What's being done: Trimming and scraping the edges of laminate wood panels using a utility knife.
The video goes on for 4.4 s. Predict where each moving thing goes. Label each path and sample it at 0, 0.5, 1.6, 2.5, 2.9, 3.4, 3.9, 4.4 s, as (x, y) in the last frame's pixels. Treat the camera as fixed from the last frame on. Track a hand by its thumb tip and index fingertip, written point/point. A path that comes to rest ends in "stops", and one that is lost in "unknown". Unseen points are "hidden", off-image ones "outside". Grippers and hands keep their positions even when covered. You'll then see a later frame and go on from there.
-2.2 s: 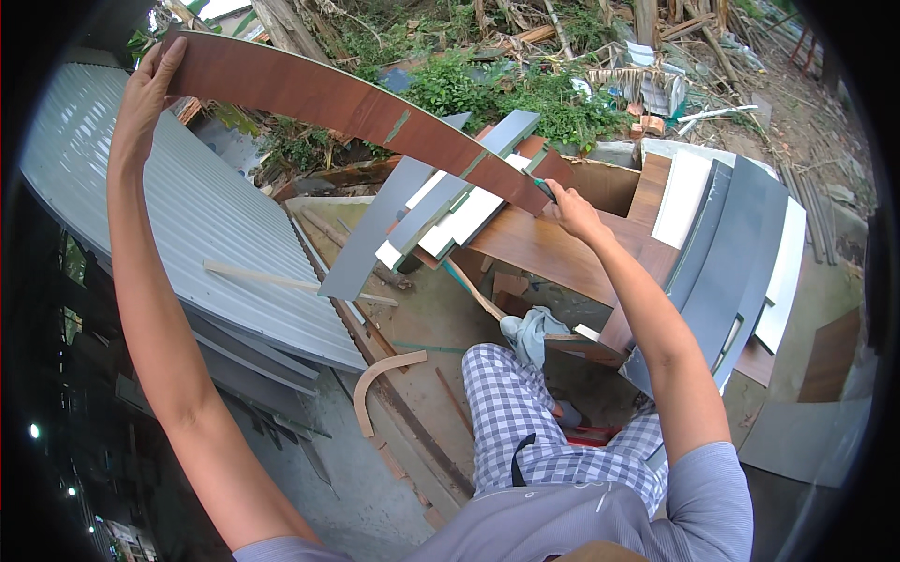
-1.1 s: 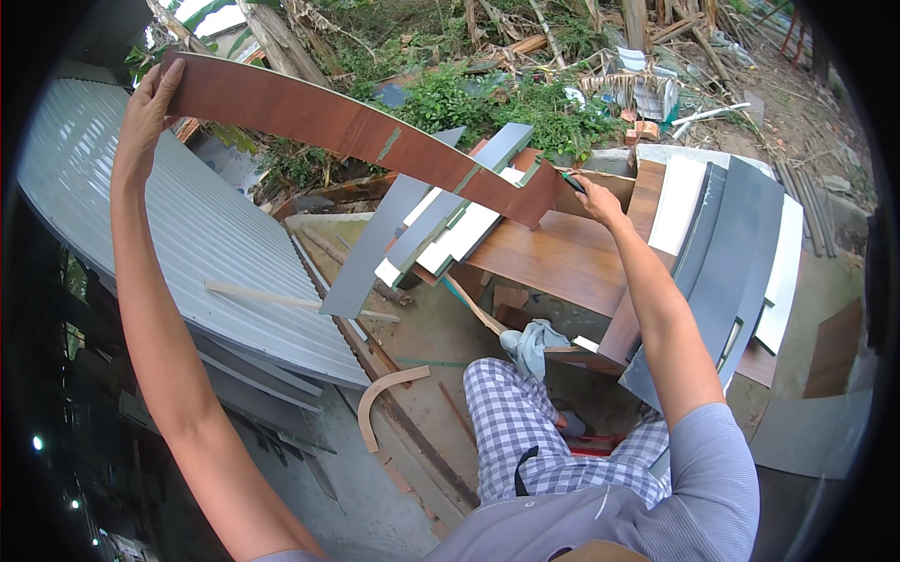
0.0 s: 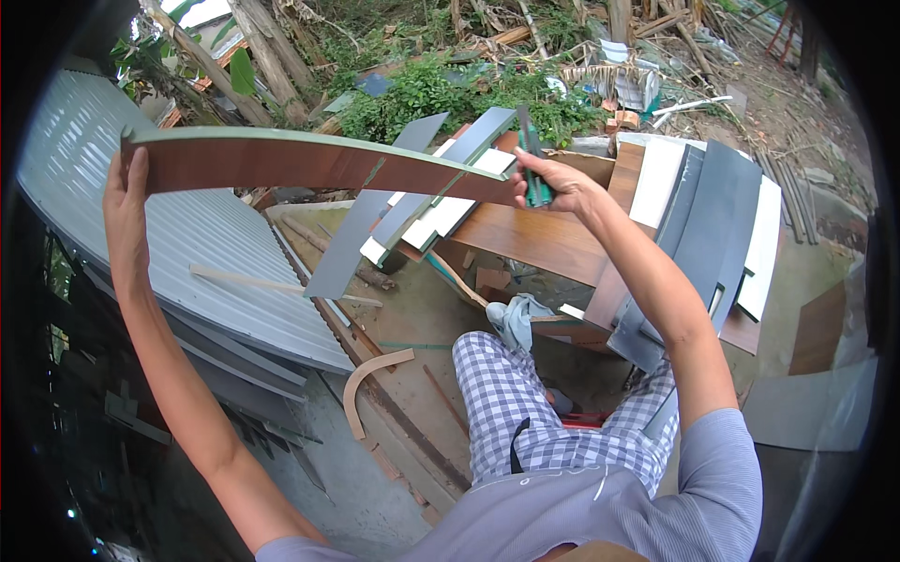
green and black utility knife: (533, 166) (490, 266) (769, 226) (766, 230) (782, 241) (806, 384) (803, 417) (795, 404)
long reddish-brown notched panel: (330, 164) (423, 308) (718, 281) (730, 286) (718, 281) stops
gray rectangular laminate panel: (457, 155) (457, 155) (457, 155) (457, 155) (457, 155) (457, 155) (428, 178) (432, 200)
left hand: (136, 148)/(138, 134) (249, 520)/(223, 443) (649, 415)/(640, 404) (679, 434)/(658, 428) (598, 373)/(588, 367) (388, 243)/(407, 250) (393, 238)/(408, 242) (422, 274)/(438, 280)
right hand: (518, 152)/(516, 169) (464, 259)/(465, 268) (757, 220)/(753, 221) (758, 231)/(761, 237) (777, 241)/(776, 235) (809, 367)/(810, 357) (807, 396)/(795, 402) (797, 387)/(799, 379)

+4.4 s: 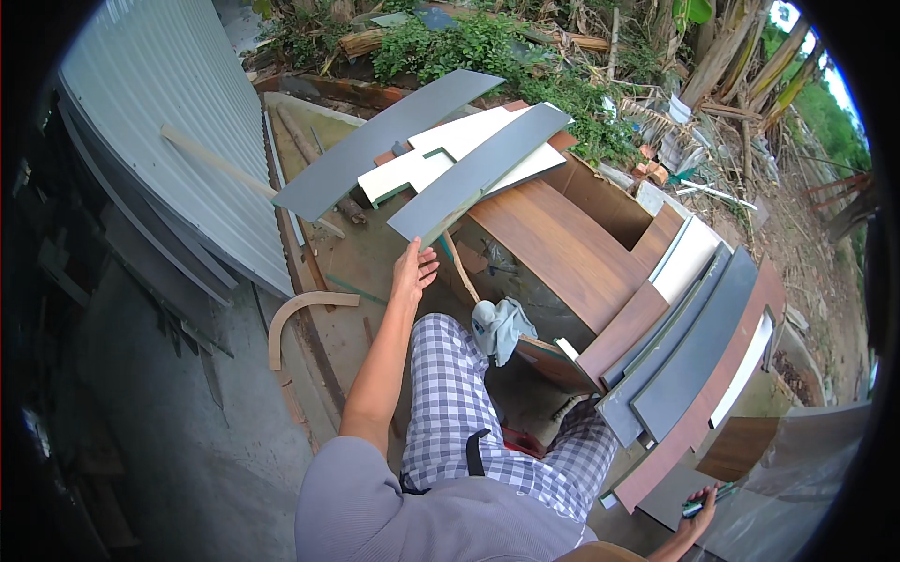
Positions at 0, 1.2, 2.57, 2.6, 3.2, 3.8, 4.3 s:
green and black utility knife: (707, 502) (760, 396) (659, 246) (659, 246) (638, 281) (513, 362) (484, 386)
gray rectangular laminate panel: (481, 169) (523, 299) (512, 295) (508, 294) (490, 286) (460, 325) (474, 327)
left hand: (417, 235)/(429, 247) (385, 332)/(375, 305) (380, 348)/(368, 323) (378, 346)/(367, 322) (352, 319)/(349, 302) (341, 346)/(345, 324) (330, 351)/(344, 331)
right hand: (715, 489)/(718, 482) (744, 412)/(757, 393) (660, 260)/(659, 236) (663, 258)/(663, 235) (643, 281)/(634, 275) (530, 406)/(523, 347) (487, 432)/(493, 383)

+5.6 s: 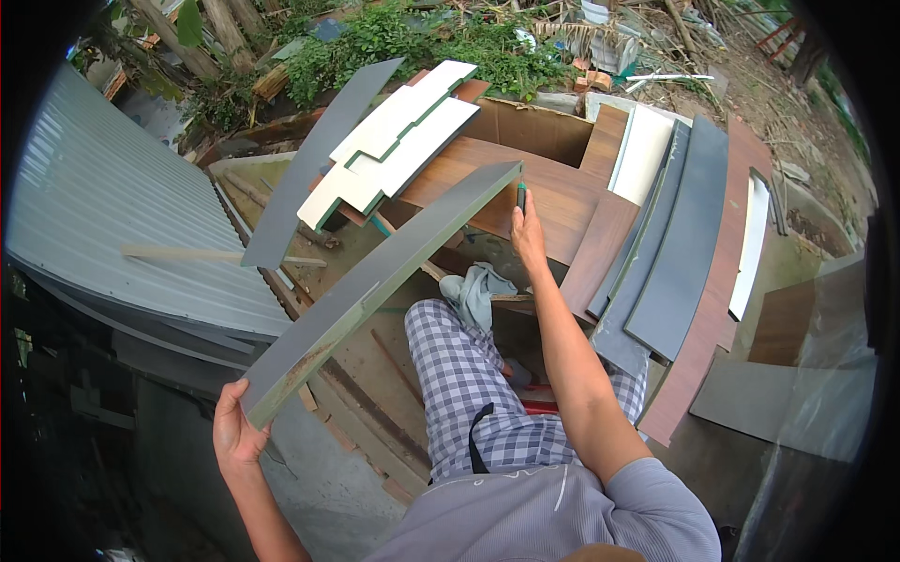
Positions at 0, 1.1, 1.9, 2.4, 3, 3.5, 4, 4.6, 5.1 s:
green and black utility knife: (522, 195) (688, 225) (756, 238) (769, 258) (781, 400) (777, 390) (762, 399) (777, 370) (527, 277)
gray rectangular laminate panel: (380, 274) (627, 259) (713, 275) (714, 250) stops
white and beige notched panel: (382, 129) (382, 129) (382, 129) (382, 129) (385, 135) (383, 131) (390, 134) (366, 136) (295, 189)
left hand: (241, 381)/(254, 372) (500, 385)/(493, 340) (649, 396)/(644, 362) (421, 260)/(426, 255) (307, 206)/(325, 215) (308, 206)/(315, 207) (271, 200)/(281, 202) (167, 207)/(183, 186) (103, 299)/(122, 252)
right hand: (516, 208)/(530, 187) (681, 203)/(673, 210) (750, 228)/(746, 236) (762, 264)/(760, 257) (793, 386)/(788, 377) (787, 378)/(783, 368) (772, 387)/(768, 379) (775, 362)/(782, 346) (575, 366)/(552, 224)

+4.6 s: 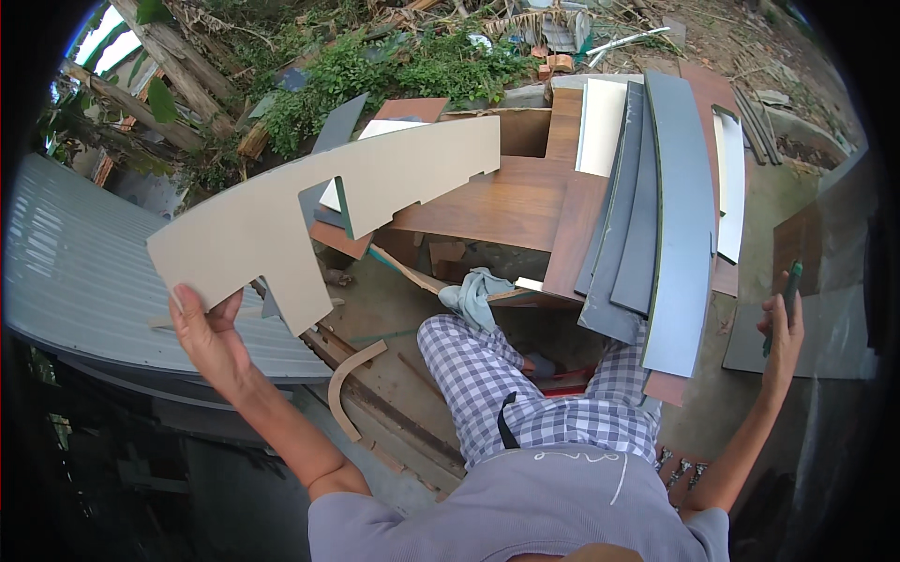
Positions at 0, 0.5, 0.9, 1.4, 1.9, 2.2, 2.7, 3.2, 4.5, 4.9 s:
green and black utility knife: (785, 302) (395, 288) (216, 375) (245, 365) (295, 324) (401, 249) (508, 161) (526, 191) (526, 164) (564, 40)
white and beige notched panel: (316, 190) (255, 258) (271, 268) (289, 264) (268, 287) (265, 292) (252, 286) (274, 265) (301, 147) (324, 95)
left hand: (173, 287)/(182, 267) (139, 361)/(145, 329) (160, 401)/(145, 350) (158, 425)/(142, 373) (177, 441)/(154, 389) (176, 440)/(157, 393) (174, 432)/(162, 391) (173, 405)/(168, 376) (168, 163)/(133, 137) (239, 10)/(208, 5)
right hand: (779, 295)/(785, 275) (460, 351)/(404, 242) (313, 425)/(218, 312) (332, 408)/(278, 323) (376, 366)/(302, 286) (446, 277)/(407, 219) (517, 172)/(513, 154) (521, 175)/(517, 185) (523, 150)/(514, 144) (587, 34)/(564, 10)

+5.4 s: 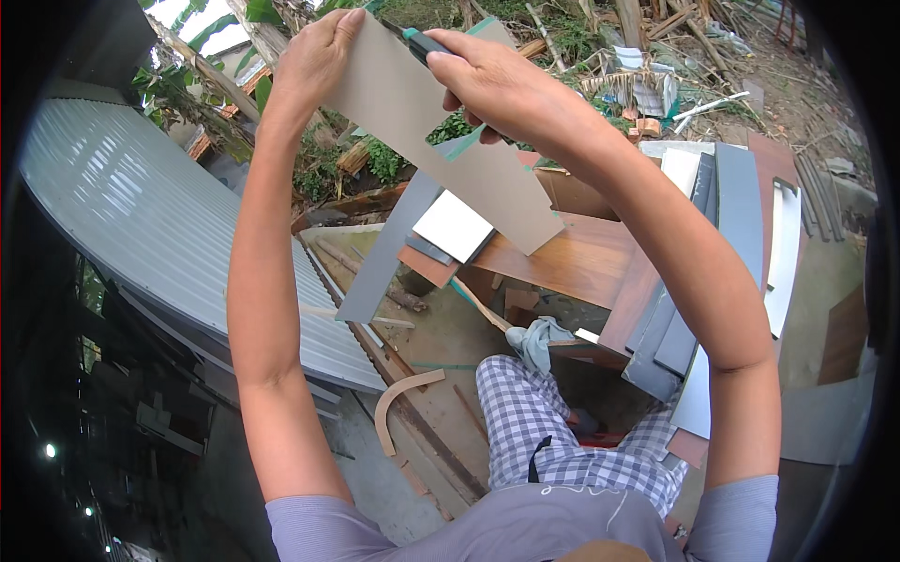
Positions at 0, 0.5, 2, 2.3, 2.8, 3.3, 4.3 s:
green and black utility knife: (425, 46) (490, 84) (532, 93) (493, 127) (464, 170) (456, 172) (536, 134)
white and beige notched panel: (436, 133) (446, 127) (416, 156) (415, 152) (416, 158) (422, 156) (431, 153)
left hand: (359, 13)/(353, 17) outside/(371, 11) (335, 29)/(330, 44) (332, 29)/(328, 46) (340, 21)/(330, 41) (344, 18)/(329, 36) (358, 16)/(343, 40)
right hand: (441, 62)/(428, 67) (483, 66)/(476, 76) (529, 76)/(512, 92) (482, 104)/(469, 122) (450, 145)/(450, 168) (462, 173)/(464, 174) (537, 126)/(528, 121)

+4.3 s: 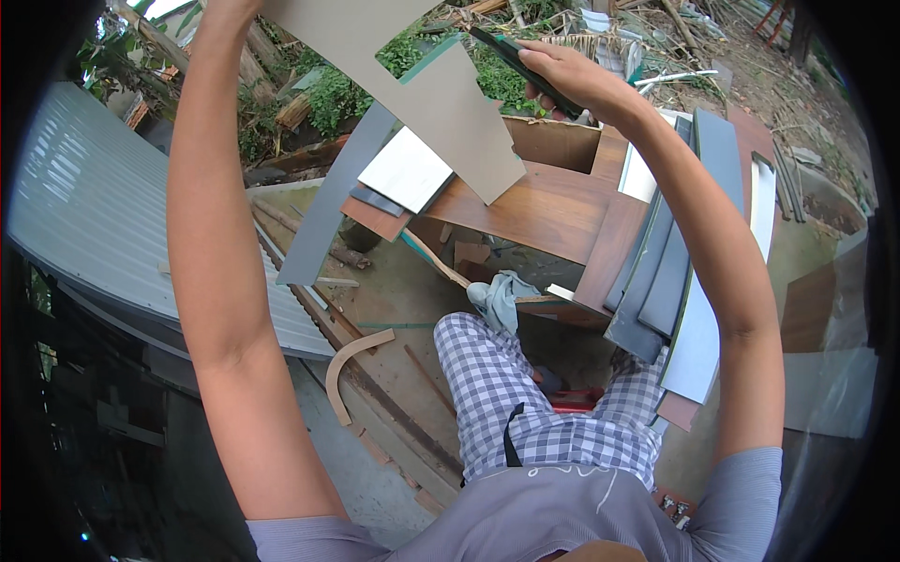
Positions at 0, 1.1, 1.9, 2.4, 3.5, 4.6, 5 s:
green and black utility knife: (520, 66) (506, 110) (510, 107) (502, 116) (530, 163) (521, 161) (535, 166)
white and beige notched panel: (394, 77) (382, 87) (386, 89) (376, 92) stops
right hand: (525, 56)/(509, 53) (503, 93)/(491, 109) (526, 121)/(529, 115) (512, 121)/(509, 132) (530, 150)/(516, 159) (531, 173)/(530, 159) (542, 171)/(539, 164)

